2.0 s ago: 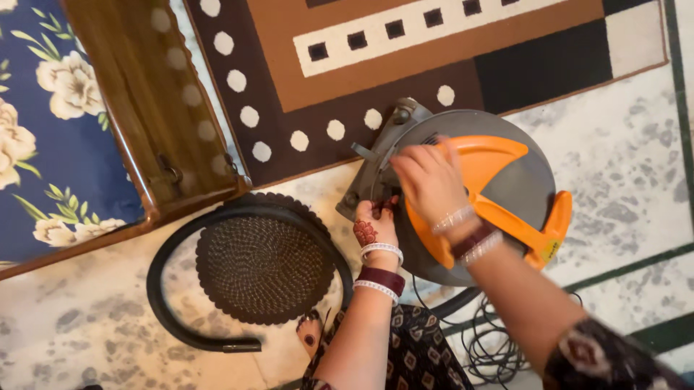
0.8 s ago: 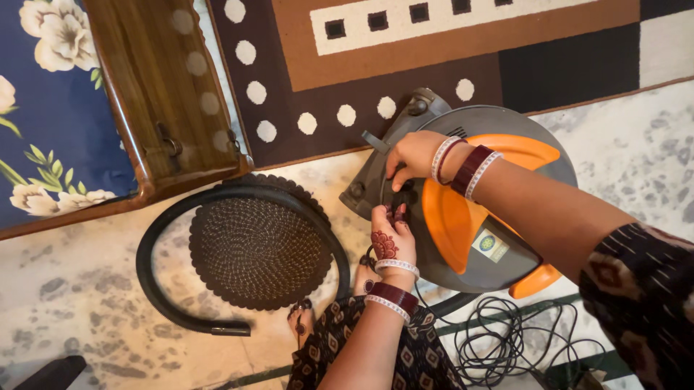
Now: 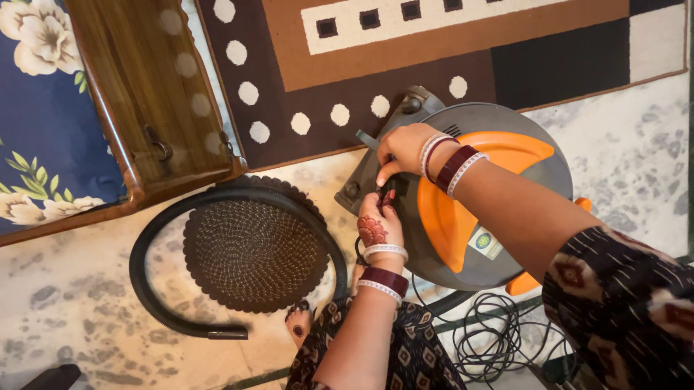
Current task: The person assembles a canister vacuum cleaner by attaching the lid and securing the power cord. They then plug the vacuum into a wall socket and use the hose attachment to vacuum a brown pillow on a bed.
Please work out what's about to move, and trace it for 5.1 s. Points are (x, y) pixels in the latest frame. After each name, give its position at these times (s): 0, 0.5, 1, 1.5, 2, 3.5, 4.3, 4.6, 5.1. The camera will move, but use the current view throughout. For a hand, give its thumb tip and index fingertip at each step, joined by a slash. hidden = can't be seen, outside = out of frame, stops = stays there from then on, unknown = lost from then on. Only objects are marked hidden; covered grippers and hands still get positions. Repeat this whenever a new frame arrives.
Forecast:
black power cord: (490, 334) (492, 331) (495, 332) (495, 333) (495, 333) (490, 352) (489, 355) (487, 344) (487, 339)
left hand: (387, 201)/(385, 196) (387, 206)/(382, 203) (390, 206)/(382, 199) (380, 200)/(376, 195) (392, 207)/(387, 216) (351, 239)/(354, 235) (383, 212)/(380, 197) (393, 198)/(383, 179) (379, 191)/(379, 180)
right hand: (380, 185)/(389, 165) (380, 185)/(387, 160) (380, 185)/(389, 160) (381, 185)/(390, 159) (381, 186)/(388, 158) (420, 176)/(419, 172) (480, 176)/(479, 155) (425, 153)/(410, 149) (399, 172)/(395, 159)

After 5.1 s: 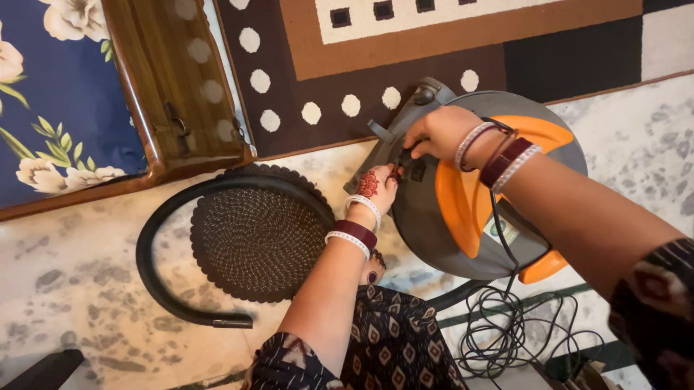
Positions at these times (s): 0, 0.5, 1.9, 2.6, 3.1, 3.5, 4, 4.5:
black power cord: (499, 325) (497, 321) (501, 312) (516, 330) stops
left hand: (392, 178)/(392, 167) (392, 173)/(394, 170) (401, 176)/(399, 175) (411, 181)/(407, 175) (407, 183)/(398, 184) (374, 212)/(373, 214) (360, 217)/(363, 214) (264, 239)/(259, 237)
right hand: (416, 156)/(411, 143) (415, 161)/(406, 156) (430, 174)/(425, 173) (502, 187)/(534, 163) (469, 184)/(524, 164) (478, 206)/(516, 185) (478, 202)/(519, 181) (488, 206)/(516, 181)

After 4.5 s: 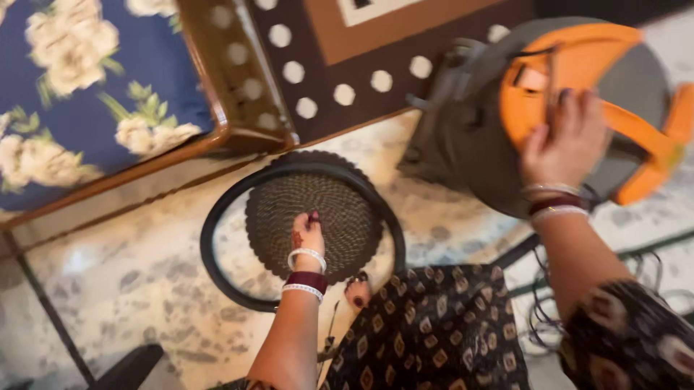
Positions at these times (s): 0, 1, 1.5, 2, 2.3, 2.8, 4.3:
black vacuum hose with nozzle: (244, 184) (212, 234) (207, 269) (251, 329) outside hidden hidden
left hand: (314, 216)/(308, 216) (300, 302)/(301, 311) (259, 291)/(246, 290) (248, 386)/(272, 339) outside unknown
right hand: (542, 129)/(570, 94) (302, 290)/(292, 283) (292, 339)/(270, 303) outside/(319, 384) unknown

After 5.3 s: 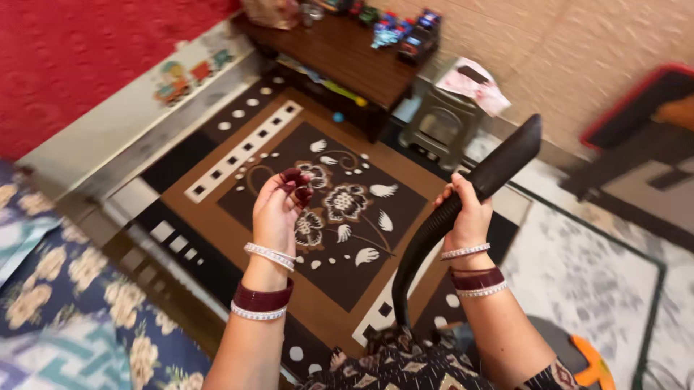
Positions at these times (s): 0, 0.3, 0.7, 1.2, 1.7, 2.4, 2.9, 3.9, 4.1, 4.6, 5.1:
grey and orange canister vacuum cleaner: (564, 358) (564, 358) (564, 358) (564, 358) (564, 358) (564, 358) (564, 358) (536, 375) (532, 371) (518, 379) (492, 380)
black vacuum hose with nozzle: (434, 227) (436, 202) (470, 194) (412, 327) (184, 305) (51, 318) (244, 355) outside outside outside outside
left hand: (289, 185)/(297, 174) (335, 134)/(344, 127) (395, 87)/(406, 83) (499, 177)/(509, 187) (402, 319)/(398, 338) outside outside (539, 374)/(538, 369) (538, 379)/(537, 373) (512, 373)/(517, 378) (484, 374)/(489, 376)
right hand: (458, 176)/(459, 183) (475, 163)/(471, 171) (518, 173)/(510, 178) (482, 383)/(471, 387) (183, 387)/(177, 387) outside outside outside outside outside outside

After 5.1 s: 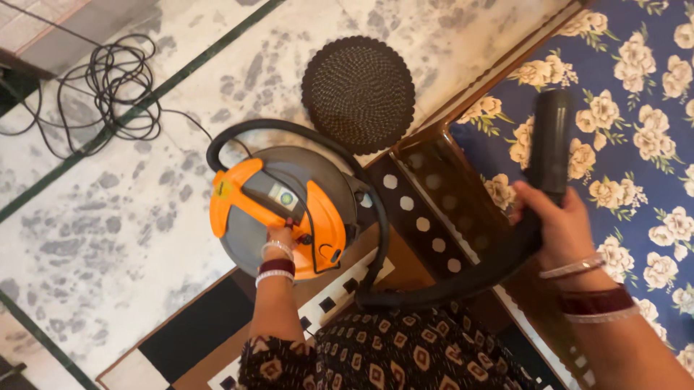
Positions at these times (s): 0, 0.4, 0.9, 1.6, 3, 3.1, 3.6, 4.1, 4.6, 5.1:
grey and orange canister vacuum cleaner: (284, 214) (305, 234) (323, 237) hidden hidden hidden hidden hidden hidden outside
black vacuum hose with nozzle: (488, 273) (583, 264) outside outside outside outside outside outside outside outside
left hand: (290, 220)/(284, 216) (311, 241)/(309, 234) (324, 225)/(304, 225) outside outside outside outside outside outside outside
right hand: (519, 185)/(529, 190) outside/(692, 225) outside outside outside outside outside outside outside outside

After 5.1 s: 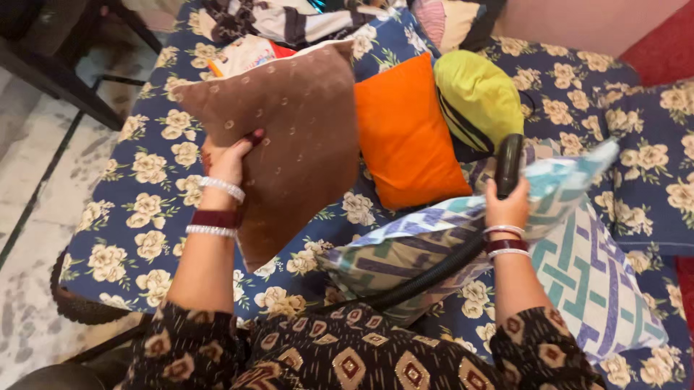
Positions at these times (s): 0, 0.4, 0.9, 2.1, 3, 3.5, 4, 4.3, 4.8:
black vacuum hose with nozzle: (461, 258) (376, 250) (263, 202) (338, 166) (327, 161) (335, 176) (338, 181) stops
brown quilted pillow: (287, 141) (173, 193) outside (308, 106) (307, 100) (308, 106) stops
white pillow with teal and purple lattice pattern: (461, 233) (400, 213) (241, 111) stops
left hand: (255, 138)/(243, 119) (151, 174)/(129, 165) outside (294, 145)/(282, 105) (297, 144)/(301, 109) (299, 149)/(302, 116) (297, 148)/(298, 117) (282, 162)/(274, 143) (256, 154)/(263, 151)
right hand: (489, 179)/(516, 174) (376, 170)/(409, 148) (242, 88)/(265, 43) (319, 93)/(332, 68) (315, 100)/(322, 73) (318, 113)/(325, 85) (318, 117)/(325, 89) stops

